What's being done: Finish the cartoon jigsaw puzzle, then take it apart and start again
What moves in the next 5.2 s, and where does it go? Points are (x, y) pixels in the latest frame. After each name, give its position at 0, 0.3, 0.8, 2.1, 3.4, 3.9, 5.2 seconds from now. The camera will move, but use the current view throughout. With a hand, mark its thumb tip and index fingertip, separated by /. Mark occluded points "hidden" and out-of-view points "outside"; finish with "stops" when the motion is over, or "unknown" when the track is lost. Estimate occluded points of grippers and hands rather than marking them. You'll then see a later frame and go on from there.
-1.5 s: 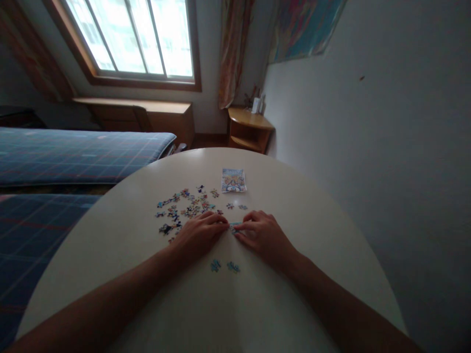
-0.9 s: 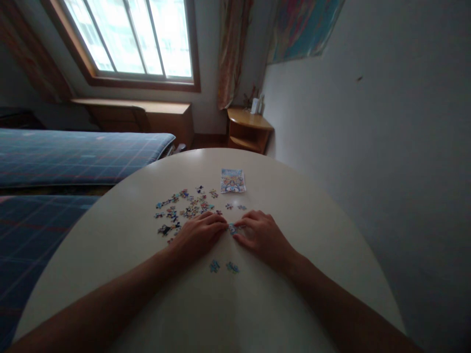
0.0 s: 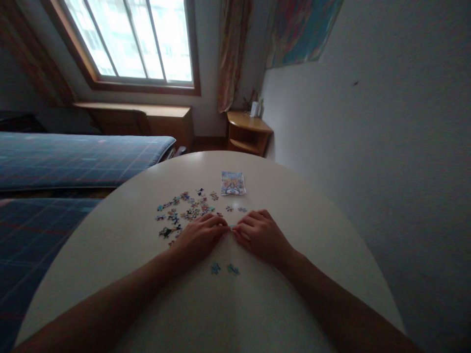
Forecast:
light blue jigsaw piece: (233, 231) (233, 235) (234, 237) (234, 241) stops
light blue jigsaw piece: hidden hidden hidden hidden (259, 223) (235, 228) (232, 229)
left hand: (221, 232)/(231, 231) (221, 231)/(231, 231) (222, 231)/(229, 232) (221, 229)/(228, 229) (221, 245)/(230, 233) (225, 254)/(239, 244) (227, 232)/(227, 229)
right hand: (235, 231)/(236, 233) (233, 240)/(237, 241) (235, 243)/(234, 237) (248, 228)/(244, 224) (263, 226)/(262, 225) (240, 229)/(237, 228) (234, 235)/(232, 227)

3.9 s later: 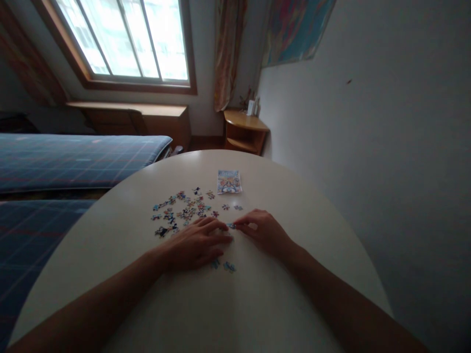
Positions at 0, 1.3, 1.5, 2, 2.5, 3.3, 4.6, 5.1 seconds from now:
light blue jigsaw piece: (232, 226) (228, 227) (233, 226) (241, 229) (241, 230) (241, 230) (245, 230) (240, 232)
left hand: (221, 252)/(235, 241) (224, 230)/(224, 227) (224, 230)/(227, 222) (222, 240)/(230, 236) stops
right hand: (237, 226)/(233, 226) (231, 233)/(229, 224) (235, 231)/(233, 225) (244, 234)/(243, 229) (245, 234)/(243, 228) (244, 232)/(244, 230) (250, 230)/(250, 228) (244, 235)/(246, 232)

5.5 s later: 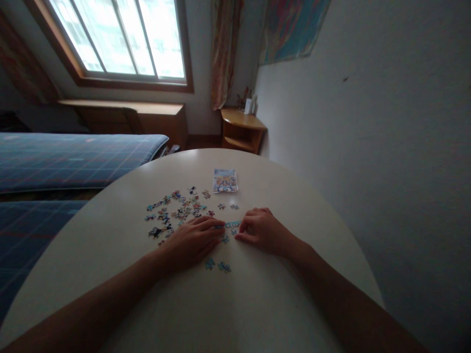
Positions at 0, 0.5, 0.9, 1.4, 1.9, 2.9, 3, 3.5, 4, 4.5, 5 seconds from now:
left hand: (217, 239)/(227, 235) (217, 240)/(227, 235) (217, 240)/(226, 235) (216, 239)/(224, 236) (216, 238)/(224, 237) (216, 237)/(225, 235) (216, 237)/(224, 237) (216, 237)/(224, 236) (216, 238)/(224, 237) (212, 229)/(218, 226) (218, 238)/(224, 237)
right hand: (237, 238)/(241, 235) (237, 244)/(234, 234) (238, 242)/(235, 235) (237, 240)/(233, 235) (233, 234)/(229, 232) (224, 232)/(234, 234) (226, 236)/(233, 235) (230, 238)/(233, 238) (233, 241)/(233, 236) (243, 236)/(236, 234) (235, 240)/(233, 237)

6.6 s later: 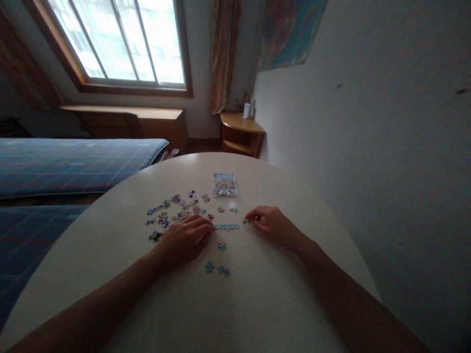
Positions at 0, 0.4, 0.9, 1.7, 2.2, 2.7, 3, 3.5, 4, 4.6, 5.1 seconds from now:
blue patterned jigsaw piece: (150, 212) (150, 212) (150, 212) (150, 212) (150, 211) (150, 210) (150, 210) (150, 212) (152, 210) (180, 222) (190, 226)
left hand: (209, 233)/(214, 232) (217, 255)/(226, 252) (189, 212)/(191, 214) (192, 216)/(198, 210) (178, 208)/(179, 210) (160, 201)/(164, 201) (152, 203)/(152, 206) (148, 210)/(151, 211) (153, 212)/(153, 211) (180, 228)/(184, 228) (192, 231)/(193, 230)
right hand: (252, 220)/(245, 221) (252, 216)/(247, 214) (246, 215)/(240, 212) stops

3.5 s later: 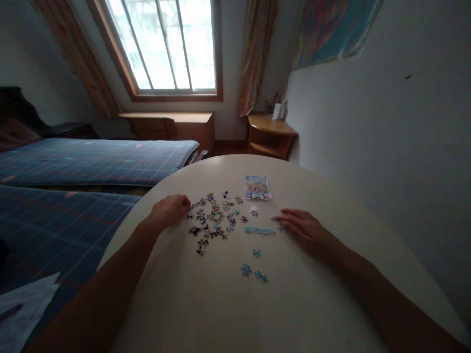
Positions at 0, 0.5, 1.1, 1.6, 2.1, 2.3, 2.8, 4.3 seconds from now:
blue patterned jigsaw piece: (189, 208) (192, 207) (218, 221) (227, 226) (230, 228) (231, 230) (242, 240) (258, 242)
left hand: (187, 207)/(189, 207) (191, 208)/(190, 207) (216, 227)/(219, 227) (226, 231)/(227, 230) (227, 232)/(231, 230) (227, 233)/(231, 231) (240, 241)/(240, 240) (244, 242)/(254, 242)
right hand: (286, 223)/(275, 219) (286, 223)/(275, 219) (286, 223)/(275, 219) (286, 223)/(275, 219) (286, 223)/(275, 219) (287, 224)/(275, 219) (284, 225)/(273, 219) (268, 257)/(260, 250)

